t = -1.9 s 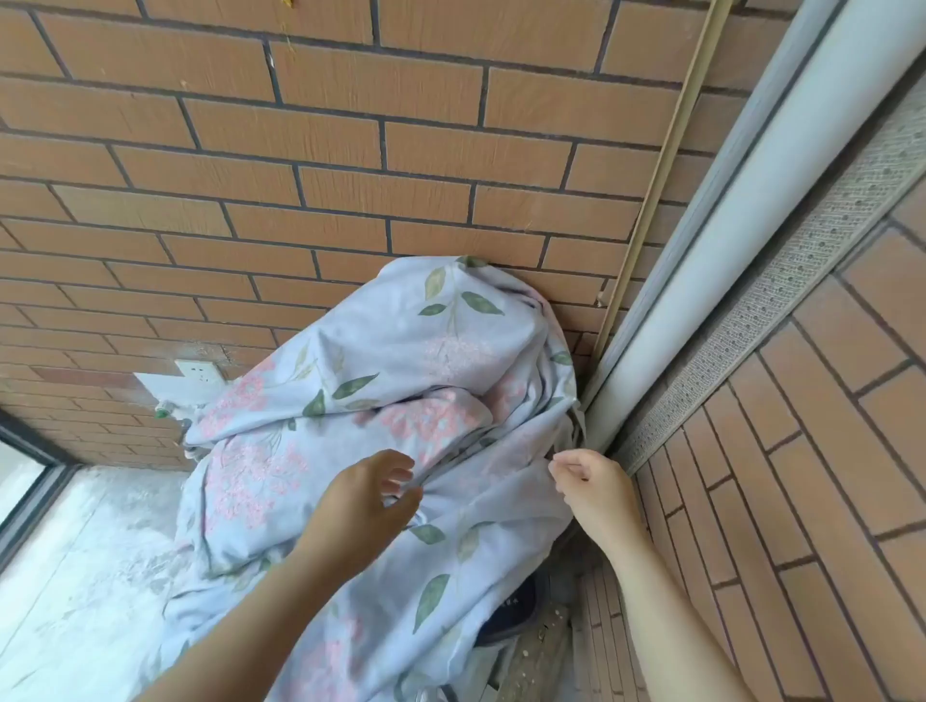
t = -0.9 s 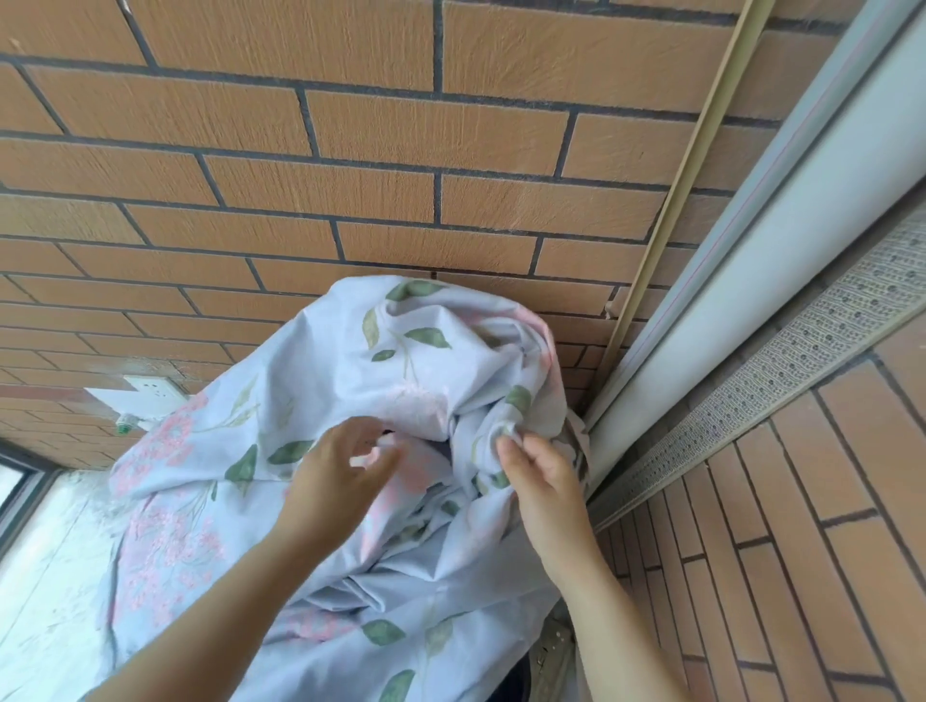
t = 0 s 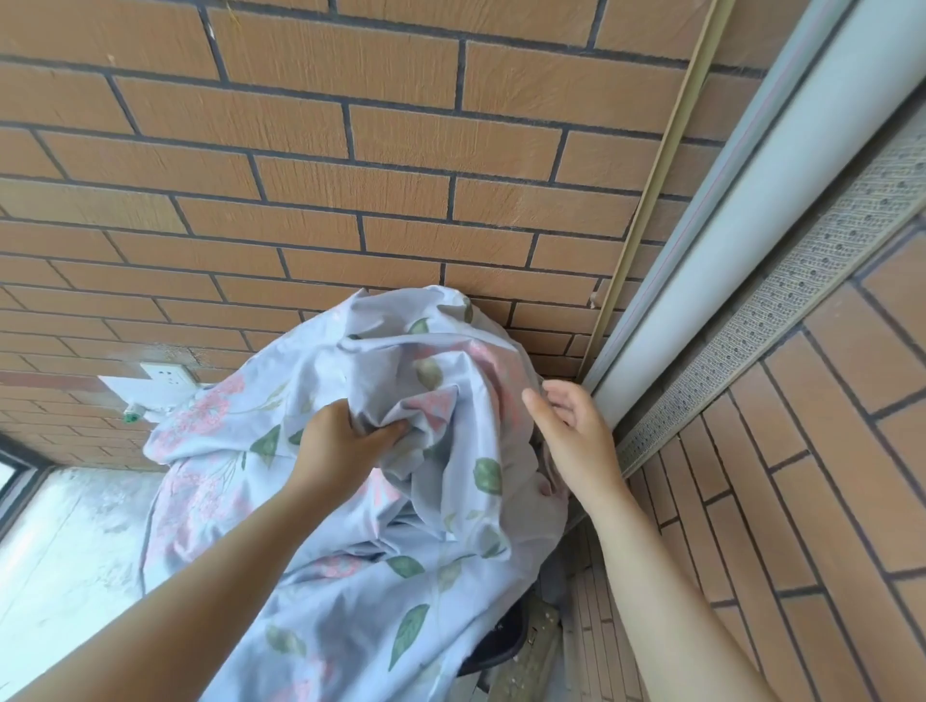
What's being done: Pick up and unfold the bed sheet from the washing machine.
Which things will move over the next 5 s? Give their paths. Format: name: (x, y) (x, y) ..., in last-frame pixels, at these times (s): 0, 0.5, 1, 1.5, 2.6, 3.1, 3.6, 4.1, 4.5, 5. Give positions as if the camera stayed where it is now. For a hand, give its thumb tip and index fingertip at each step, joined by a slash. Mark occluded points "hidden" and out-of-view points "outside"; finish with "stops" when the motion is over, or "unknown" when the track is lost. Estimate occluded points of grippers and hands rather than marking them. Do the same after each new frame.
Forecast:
pale blue floral bed sheet: (383, 485) (348, 523) (344, 555) (340, 553) (336, 570) (306, 582) (319, 584) (308, 595) (303, 585) (320, 580)
left hand: (404, 423)/(355, 445) (347, 477)/(306, 444) (380, 445)/(354, 403) (258, 563)/(249, 502) (276, 542)/(268, 557) (232, 555)/(184, 477) (160, 536)/(207, 502) (278, 497)/(262, 459) (170, 464)/(172, 453) (164, 487)/(183, 445)
right hand: (524, 390)/(534, 381) (446, 389)/(463, 428) (400, 531)/(434, 571) (435, 407)/(444, 427) (431, 494)/(432, 440) (364, 437)/(328, 427) (425, 513)/(424, 512) (333, 428)/(297, 432) (413, 535)/(410, 487) (405, 372)/(398, 383)

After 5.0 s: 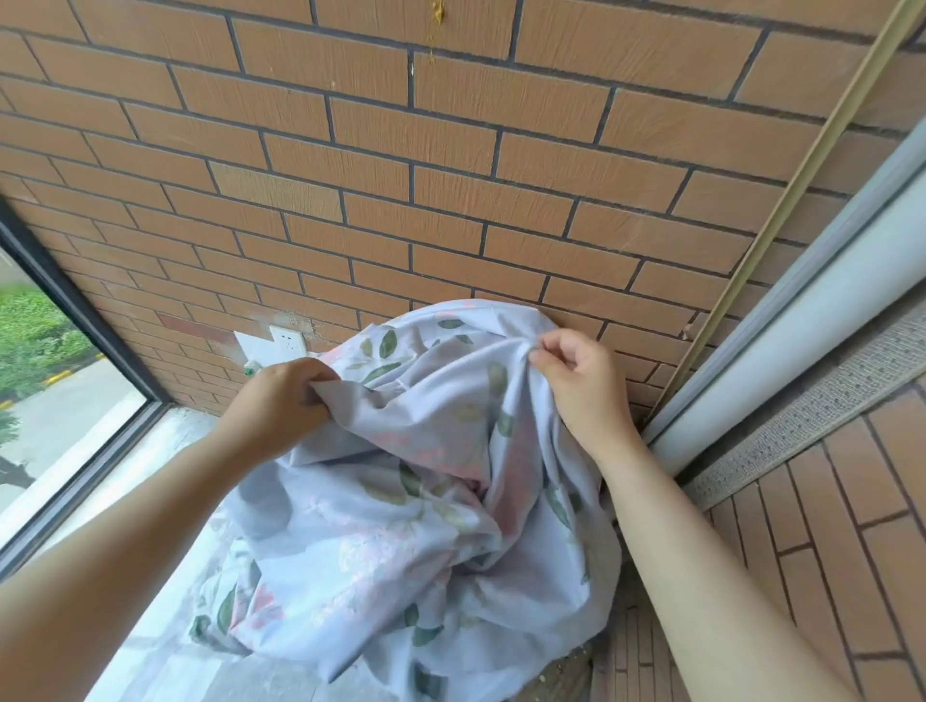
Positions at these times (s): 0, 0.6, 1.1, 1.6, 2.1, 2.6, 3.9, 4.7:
pale blue floral bed sheet: (427, 507) (430, 504) (412, 492) (360, 529) (329, 507) (335, 508) (332, 561) (301, 340)
left hand: (329, 403)/(343, 376) (397, 346)/(358, 354) (352, 325)/(313, 330) (441, 419)/(389, 425) (359, 335)/(304, 354) (336, 315)/(305, 356) (346, 463)/(315, 366) outside
right hand: (527, 349)/(523, 356) (459, 325)/(466, 302) (522, 366)/(539, 402) (437, 237)/(431, 251) (438, 367)/(436, 338) (462, 405)/(459, 429) (512, 303)/(546, 315) outside

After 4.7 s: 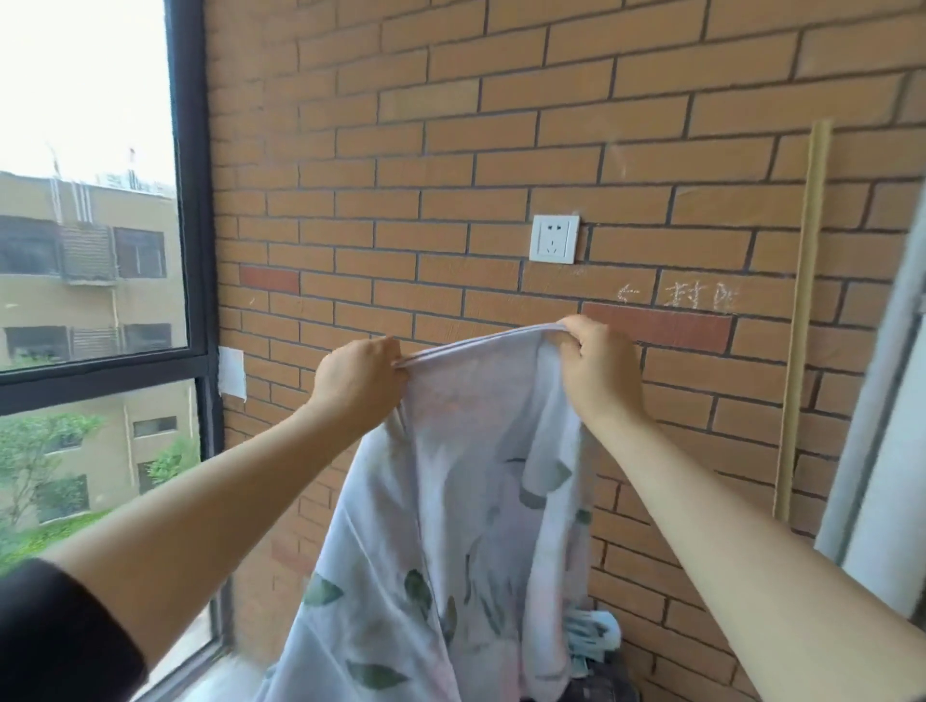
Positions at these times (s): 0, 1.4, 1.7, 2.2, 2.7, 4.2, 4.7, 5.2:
pale blue floral bed sheet: (456, 528) (266, 394) (236, 440) (259, 508) (182, 527) (276, 384) (263, 461) (220, 562)
left hand: (392, 364)/(392, 357) (171, 220)/(160, 262) (208, 233)/(177, 270) (127, 358)/(128, 376) (180, 272)/(167, 308) (83, 136)/(98, 163) (132, 265)/(109, 258) (150, 381)/(143, 368)
right hand: (567, 336)/(546, 342) (356, 179)/(388, 217) (392, 233)/(407, 280) (468, 254)/(467, 293) (263, 357)/(319, 267) (503, 169)/(491, 191) (415, 267)/(424, 304) (337, 347)/(336, 336)

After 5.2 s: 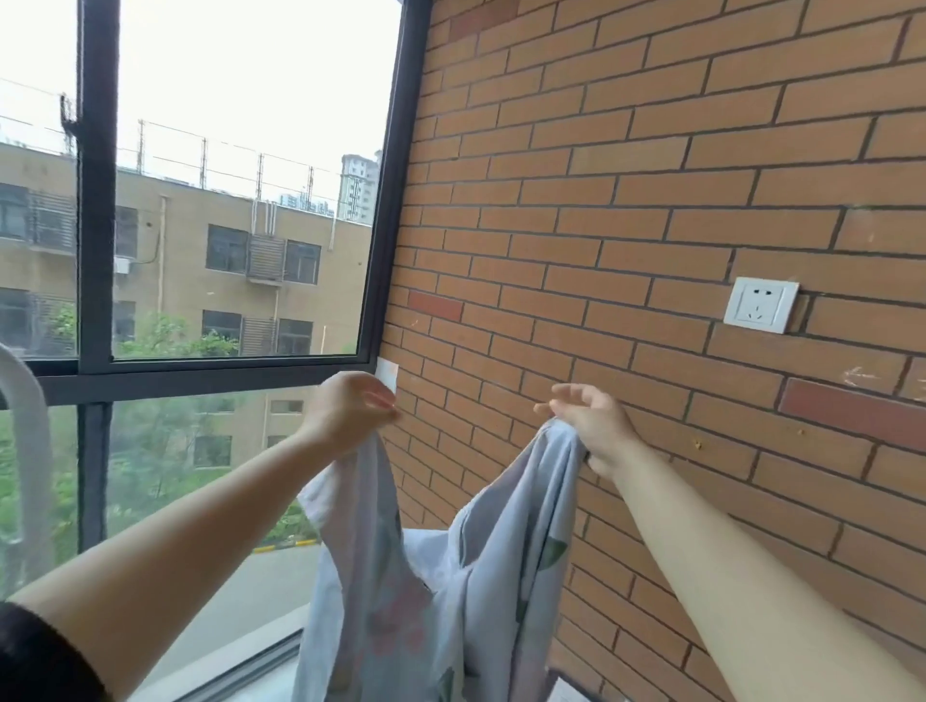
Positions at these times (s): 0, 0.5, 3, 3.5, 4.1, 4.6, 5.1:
pale blue floral bed sheet: (441, 593) (425, 585) (368, 494) (380, 539) (381, 536) (399, 421) (397, 471)
left hand: (405, 414)/(399, 402) (437, 425)/(434, 446) (241, 282)/(225, 298) (376, 367)/(355, 330) (333, 301)/(320, 318) (308, 154)/(291, 186) (355, 269)/(329, 245)
right hand: (552, 407)/(550, 396) (459, 428)/(472, 398) (541, 310)/(549, 320) (442, 340)/(456, 352) (494, 448)/(511, 456) (586, 236)/(622, 275) (519, 269)/(562, 307)

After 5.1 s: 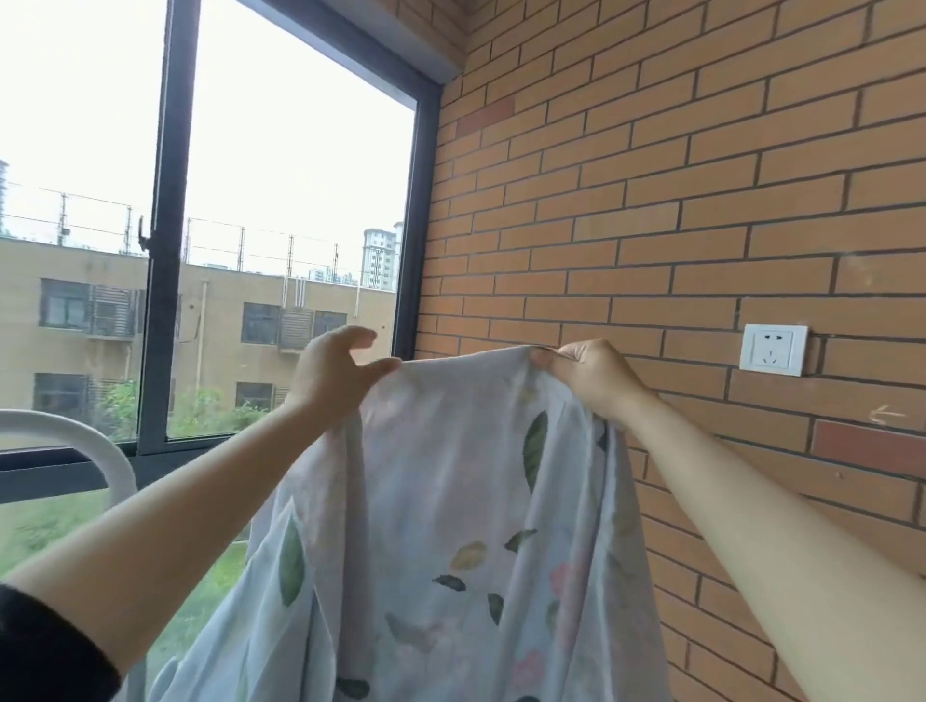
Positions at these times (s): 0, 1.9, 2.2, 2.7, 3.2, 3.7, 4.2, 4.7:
pale blue floral bed sheet: (434, 536) (476, 540) (480, 535) (469, 597) (477, 681) outside hidden hidden
left hand: (389, 353)/(366, 333) (396, 343)/(363, 362) (376, 346)/(327, 361) (389, 503)/(364, 481) (389, 476)/(360, 520) outside unknown
right hand: (532, 344)/(573, 374) (572, 407)/(612, 408) (607, 420)/(608, 416) (661, 430)/(640, 450) (638, 447)/(622, 462) (510, 381)/(474, 418) (197, 375)/(161, 411) outside

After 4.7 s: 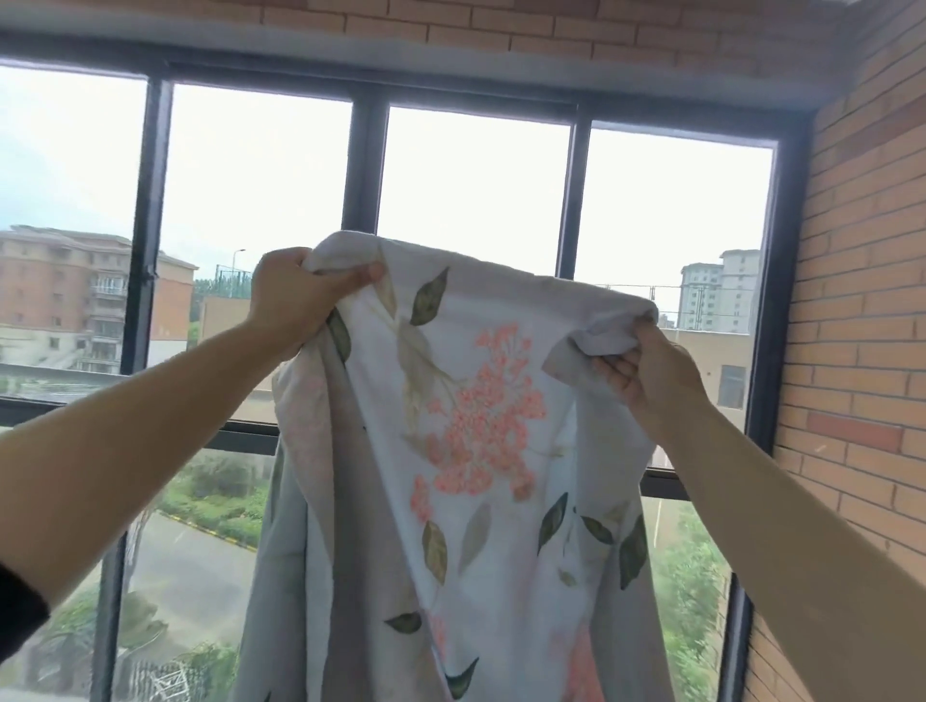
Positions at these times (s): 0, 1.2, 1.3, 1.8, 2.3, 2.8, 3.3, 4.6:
pale blue floral bed sheet: (456, 485) (15, 491) (47, 479) (324, 436) (435, 426) (440, 471) (439, 483) (447, 503)
left hand: (382, 264)/(346, 281) outside outside (283, 242)/(239, 262) (399, 288)/(372, 304) (403, 371)/(387, 383) (405, 385)/(393, 392) (416, 389)/(404, 395)
right hand: (616, 330)/(607, 327) (297, 257)/(266, 265) (309, 261)/(280, 264) (499, 282)/(486, 283) (554, 308)/(553, 321) (549, 394)/(553, 400) (527, 394)/(544, 427) (555, 406)/(564, 446)

